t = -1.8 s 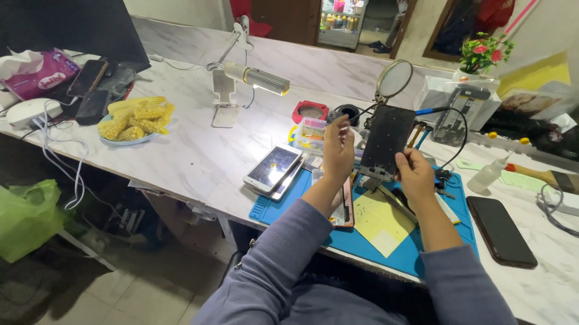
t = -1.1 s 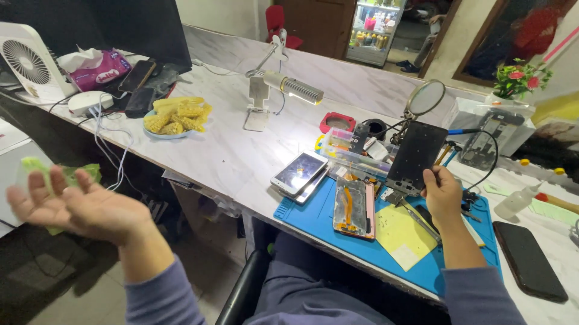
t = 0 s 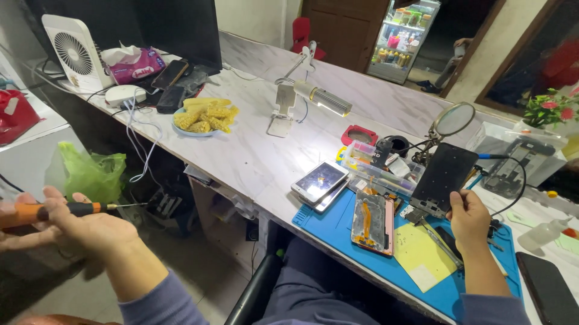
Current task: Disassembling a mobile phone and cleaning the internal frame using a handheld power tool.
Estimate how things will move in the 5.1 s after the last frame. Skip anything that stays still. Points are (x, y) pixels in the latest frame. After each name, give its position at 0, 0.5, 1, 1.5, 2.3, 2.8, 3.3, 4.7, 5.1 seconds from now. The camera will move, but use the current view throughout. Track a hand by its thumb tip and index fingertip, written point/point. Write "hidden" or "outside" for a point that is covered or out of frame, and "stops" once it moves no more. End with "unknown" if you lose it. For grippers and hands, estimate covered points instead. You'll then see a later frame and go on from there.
black phone frame: (443, 179) (446, 178) (441, 174) (429, 203) (410, 164) (410, 166) (404, 162) (411, 181) (411, 183)
orange handheld rotary tool: (50, 212) (214, 164) hidden hidden (501, 178) (506, 178) (521, 176) (527, 202) (526, 201)
left hand: (50, 207)/(3, 247) (235, 170)/(215, 151) (448, 177)/(443, 182) (431, 203)/(429, 209) (409, 162)/(413, 151) (398, 148)/(431, 152) (385, 143)/(423, 152) (405, 158)/(427, 177) (409, 162)/(428, 182)
right hand: (455, 194)/(450, 199) (456, 192)/(449, 194) (458, 186)/(451, 190) (459, 190)/(444, 188) (525, 192)/(515, 188) (510, 195)/(514, 175) (508, 195)/(526, 178) (567, 210)/(543, 214) (529, 193)/(520, 200)

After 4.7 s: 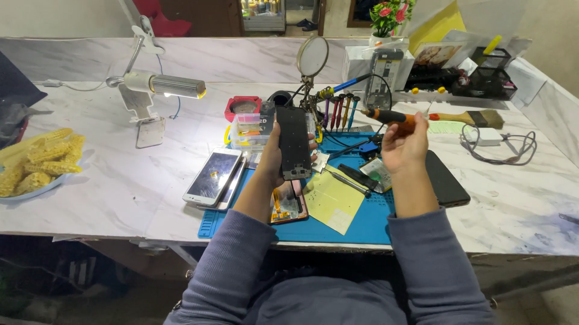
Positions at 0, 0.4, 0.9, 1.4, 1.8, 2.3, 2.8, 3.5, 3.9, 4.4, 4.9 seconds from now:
orange handheld rotary tool: (394, 117) (391, 117) (402, 118) (401, 119) (400, 118) (393, 122) (383, 131) (380, 131) (377, 133) stops
left hand: (277, 122)/(307, 131) (283, 124)/(311, 135) (282, 125)/(314, 138) (293, 127)/(320, 143) (297, 128)/(320, 142) (302, 128)/(319, 138) (301, 127)/(319, 138) (296, 128)/(315, 135) stops
right hand: (421, 112)/(408, 123) (390, 110)/(387, 118) (382, 112)/(396, 116) (376, 114)/(388, 115) (375, 114)/(389, 114) (364, 122)/(376, 119) (356, 125)/(371, 120) (351, 130)/(361, 126) (352, 130)/(361, 126) (347, 135)/(356, 130) (349, 135)/(356, 132)

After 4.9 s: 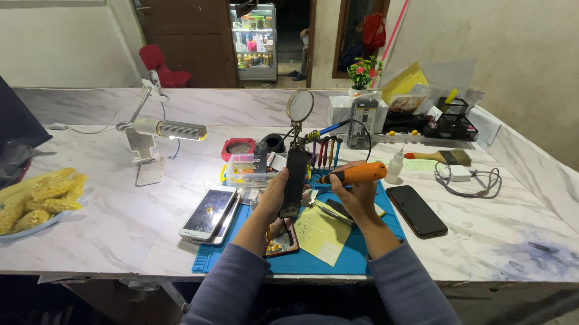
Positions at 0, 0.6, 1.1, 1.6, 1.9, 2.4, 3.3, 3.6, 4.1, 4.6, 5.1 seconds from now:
orange handheld rotary tool: (356, 173) (352, 176) (345, 177) (349, 177) (370, 168) (366, 168) (368, 169) (358, 171) (354, 174) (352, 177) (350, 178)
right hand: (333, 174)/(339, 172) (331, 177)/(336, 174) (325, 181)/(329, 178) (329, 177)/(335, 174) (349, 166)/(359, 167) (344, 166)/(354, 167) (345, 168)/(352, 166) (337, 171)/(339, 171) (334, 175)/(339, 174) (332, 177)/(338, 174) (328, 180)/(336, 177)

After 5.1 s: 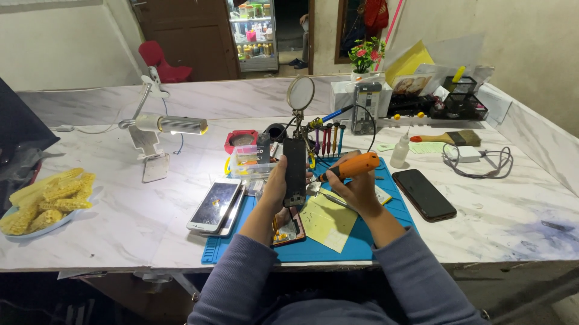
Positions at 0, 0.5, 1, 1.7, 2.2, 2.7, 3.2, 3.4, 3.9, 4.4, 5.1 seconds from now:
black phone frame: (294, 172) (294, 171) (294, 171) (292, 171) (292, 172) (292, 172) (292, 172) (288, 167) (288, 144) (276, 154) (273, 154)
orange handheld rotary tool: (350, 167) (351, 167) (352, 169) (349, 169) (370, 162) (386, 152) (368, 157) (368, 154) (345, 157) (328, 168) (329, 168)
left hand: (284, 157)/(305, 164) (282, 157)/(303, 162) (283, 157)/(304, 162) (280, 158)/(304, 163) (277, 157)/(301, 162) (277, 157)/(302, 162) (278, 156)/(307, 165) (274, 149)/(303, 156) (274, 130)/(298, 133) (261, 143)/(289, 141) (254, 145)/(280, 139)
right hand: (329, 170)/(336, 167) (330, 171)/(337, 167) (330, 170)/(339, 167) (329, 173)/(334, 168) (346, 159)/(357, 154) (371, 145)/(382, 140) (391, 146)/(370, 141) (374, 151)/(373, 143) (341, 154)/(347, 133) (318, 179)/(323, 157) (334, 188)/(331, 164)

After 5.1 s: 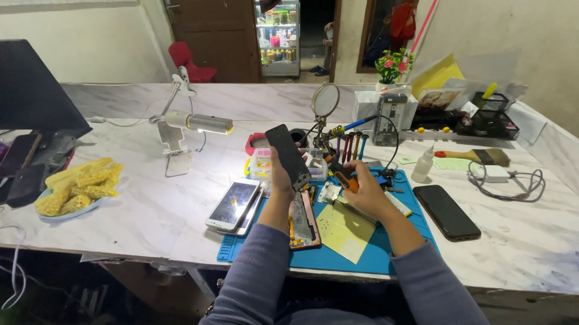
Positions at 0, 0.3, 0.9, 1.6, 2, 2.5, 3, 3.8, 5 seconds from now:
black phone frame: (289, 157) (289, 157) (276, 156) (279, 157) (276, 158) (279, 158) (307, 168) (337, 217) (337, 217)
orange handheld rotary tool: (343, 175) (337, 176) (335, 184) (340, 180) (339, 184) (337, 183) (367, 165) (369, 161) (324, 187)
left hand: (271, 147)/(297, 143) (271, 148)/(296, 144) (258, 150)/(277, 141) (255, 151)/(281, 140) (251, 151)/(278, 141) (255, 151)/(279, 141) (302, 151)/(319, 157) (332, 179)/(340, 172) (298, 149)/(302, 147)
right hand: (346, 195)/(345, 171) (340, 190)/(336, 171) (340, 195)/(329, 177) (344, 193)/(335, 173) (343, 196)/(332, 177) (342, 195)/(332, 176) (363, 191)/(367, 149) (355, 188)/(375, 145) (335, 214)/(324, 177)

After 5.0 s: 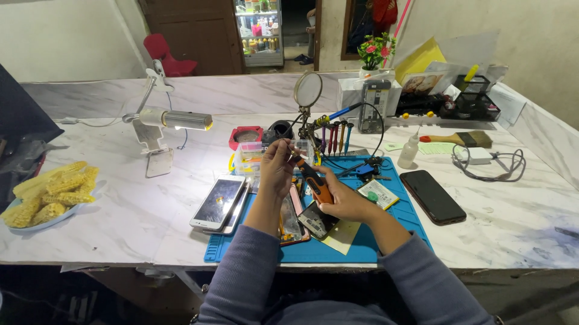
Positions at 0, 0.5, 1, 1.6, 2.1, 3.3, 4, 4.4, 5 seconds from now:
orange handheld rotary tool: (312, 181) (305, 180) (320, 175) (300, 185) (302, 186) (308, 196) stops
flat black scraper tool: (353, 194) (353, 194) (357, 192) (361, 190) hidden (378, 151) (354, 161) (347, 161) (398, 148)
left hand: (283, 142)/(288, 140) (273, 139)/(277, 137) (317, 165)/(323, 158) (309, 158)/(319, 160) (313, 161)/(320, 163) (329, 180)/(336, 179) stops
right hand: (325, 208)/(311, 170) (313, 207)/(306, 171) (323, 181)/(318, 156) (358, 197)/(355, 190) (359, 205)/(350, 186) (356, 151)/(360, 146) (349, 152)/(345, 149) (354, 154)/(342, 152) (385, 142)/(386, 136)

